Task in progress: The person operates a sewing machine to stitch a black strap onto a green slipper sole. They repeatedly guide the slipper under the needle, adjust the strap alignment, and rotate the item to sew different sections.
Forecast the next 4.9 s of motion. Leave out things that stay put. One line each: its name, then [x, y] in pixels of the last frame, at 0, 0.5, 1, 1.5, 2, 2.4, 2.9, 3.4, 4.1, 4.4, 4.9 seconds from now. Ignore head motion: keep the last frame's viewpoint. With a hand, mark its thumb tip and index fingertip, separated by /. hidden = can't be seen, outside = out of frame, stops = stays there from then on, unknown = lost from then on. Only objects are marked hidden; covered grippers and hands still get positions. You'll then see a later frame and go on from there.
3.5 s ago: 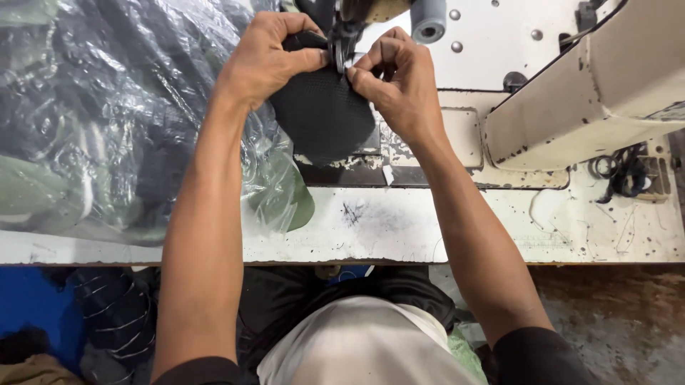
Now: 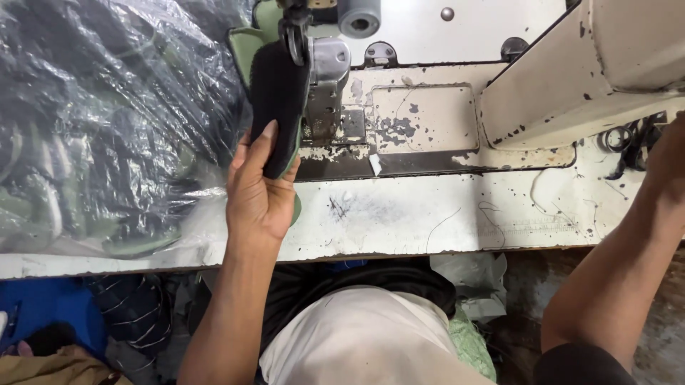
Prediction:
black and green padded shoe piece: [278, 107] [272, 68] [272, 78] [265, 88] [265, 88] [265, 88] [265, 88] [265, 88] hidden hidden hidden
black and green padded shoe piece: [294, 207] [294, 207] [294, 207] [258, 218] [323, 202] [327, 225] [311, 227] [297, 196] [278, 102] [281, 99] [269, 82]
left hand: [268, 130]/[265, 116] [280, 88]/[265, 83] [281, 84]/[261, 81] [236, 111]/[222, 98] [255, 219]/[240, 205] [326, 195]/[311, 164] [321, 211]/[305, 196] [316, 161]/[300, 153] [293, 44]/[296, 40] [279, 44]/[260, 12] [328, 109]/[316, 80]

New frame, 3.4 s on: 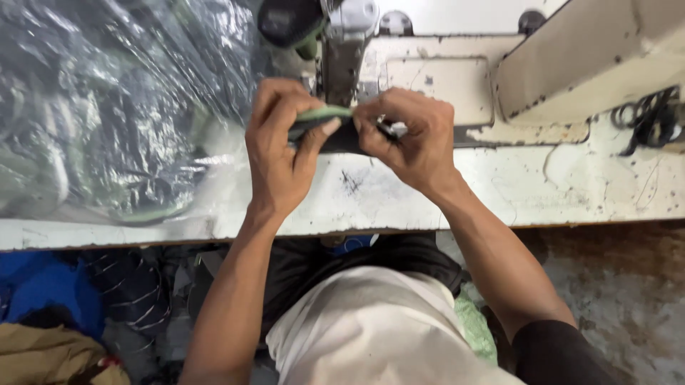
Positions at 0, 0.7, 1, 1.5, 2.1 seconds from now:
black and green padded shoe piece: [337, 130] [308, 42] [314, 37] [316, 6] [304, 25]
left hand: [338, 118]/[320, 111] outside outside [351, 65]/[343, 29] [336, 85]/[339, 58]
right hand: [357, 122]/[357, 115] [344, 20]/[357, 28] [354, 26]/[355, 29] [370, 79]/[358, 67] [353, 78]/[335, 74]

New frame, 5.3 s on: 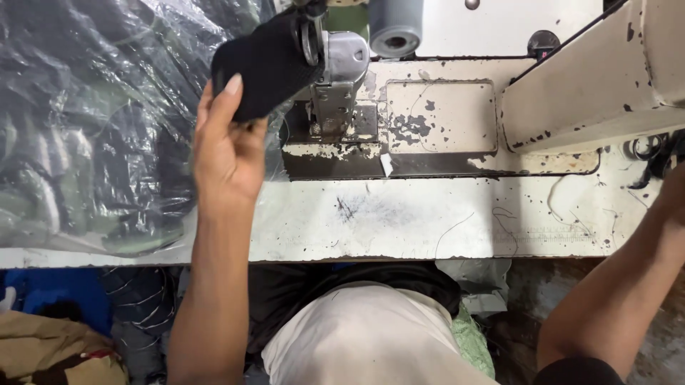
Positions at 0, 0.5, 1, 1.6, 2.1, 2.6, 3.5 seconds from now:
black and green padded shoe piece: [268, 68] [287, 100] [277, 64] [285, 48] [245, 88] stops
black and green padded shoe piece: hidden hidden hidden hidden [267, 151] [343, 188] [311, 163]
left hand: [231, 88]/[223, 74] [278, 128]/[277, 115] [278, 76]/[269, 60] [280, 16]/outside [253, 214]/[227, 185] [318, 228]/[318, 218] [305, 139]/[284, 126]

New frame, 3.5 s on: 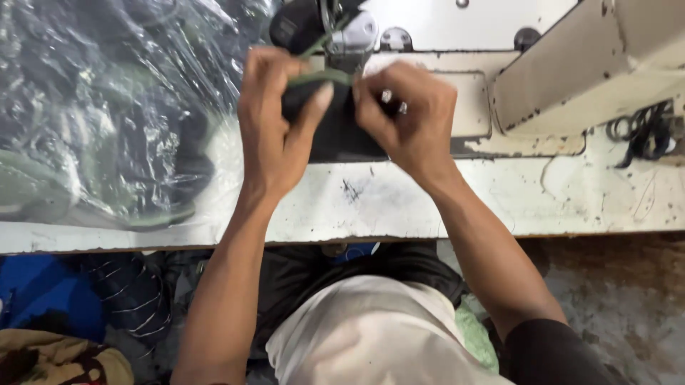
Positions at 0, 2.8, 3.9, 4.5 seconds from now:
black and green padded shoe piece: [337, 118] [300, 19] [296, 20] [291, 0]
left hand: [333, 92]/[312, 81] [322, 40]/[311, 5] [309, 44]/[279, 20] [312, 20]/outside
right hand: [356, 93]/[360, 89] outside outside outside

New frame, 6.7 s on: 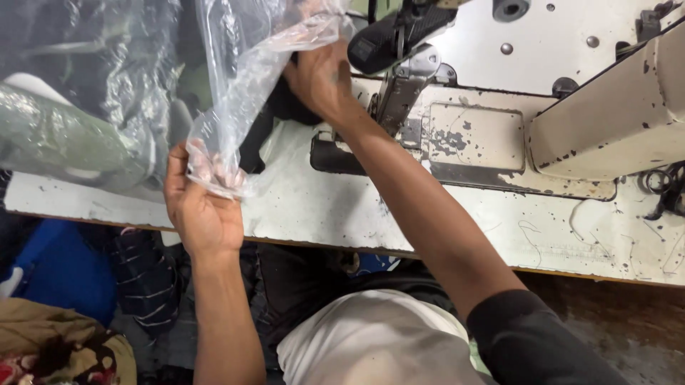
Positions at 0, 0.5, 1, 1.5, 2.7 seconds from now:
black and green padded shoe piece: [291, 102] [300, 118] [283, 144] [283, 147] [386, 185]
black and green padded shoe piece: hidden [289, 131] [278, 164] [279, 178] [279, 178]
green and black padded shoe piece: hidden hidden [252, 149] [231, 146] [231, 146]
clear plastic bag of shoe pieces: [139, 91] [125, 97] [129, 118] [117, 118] [203, 109]
left hand: [198, 151]/[198, 142] [183, 166]/[179, 162] [190, 186]/[132, 175] [158, 182]/[95, 142] [388, 180]/[377, 166]
right hand: [283, 59]/[288, 20] [330, 130]/[321, 101] [293, 215]/[289, 148] [323, 176]/[309, 150] [398, 184]/[396, 164]

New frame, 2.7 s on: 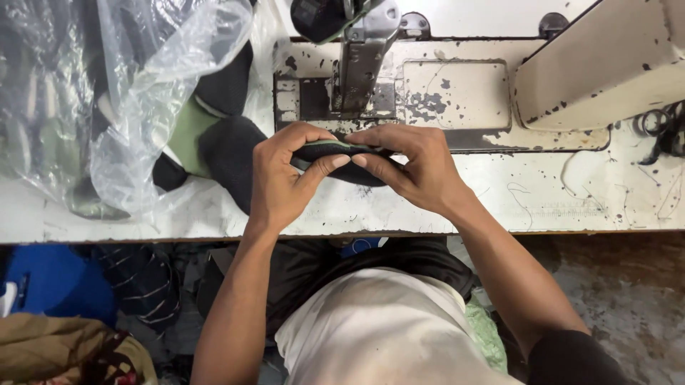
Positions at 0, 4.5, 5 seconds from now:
black and green padded shoe piece: [345, 163] outside outside
left hand: [346, 157]/[332, 143] [348, 22]/[311, 3] outside

